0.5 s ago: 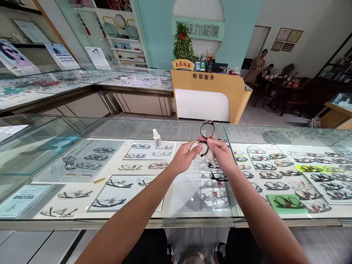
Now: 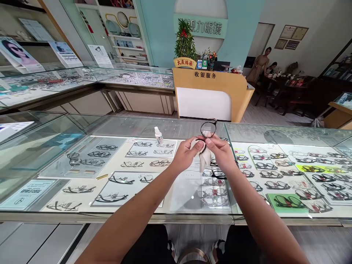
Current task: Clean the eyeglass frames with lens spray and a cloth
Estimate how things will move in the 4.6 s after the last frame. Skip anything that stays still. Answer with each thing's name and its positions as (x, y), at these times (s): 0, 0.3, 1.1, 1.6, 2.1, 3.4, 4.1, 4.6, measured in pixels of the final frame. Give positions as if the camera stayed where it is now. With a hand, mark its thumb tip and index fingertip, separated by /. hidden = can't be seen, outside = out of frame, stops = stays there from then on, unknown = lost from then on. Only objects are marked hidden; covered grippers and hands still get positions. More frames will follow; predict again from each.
black round eyeglass frames: (205, 137) (206, 135) (206, 137) (206, 137) (215, 132) (195, 147) (200, 143) (199, 146)
white cleaning cloth: (204, 153) (205, 149) (203, 153) (204, 150) (195, 141) hidden (196, 139) (201, 140)
left hand: (204, 141)/(204, 145) (208, 145)/(207, 144) (208, 144)/(205, 145) (211, 145)/(206, 146) (192, 132)/(194, 143) unknown
right hand: (206, 140)/(198, 142) (208, 137)/(202, 139) (206, 139)/(202, 142) (208, 137)/(204, 139) (217, 132)/(212, 133) (200, 149)/(192, 147) (203, 143)/(201, 144) (201, 145)/(200, 148)

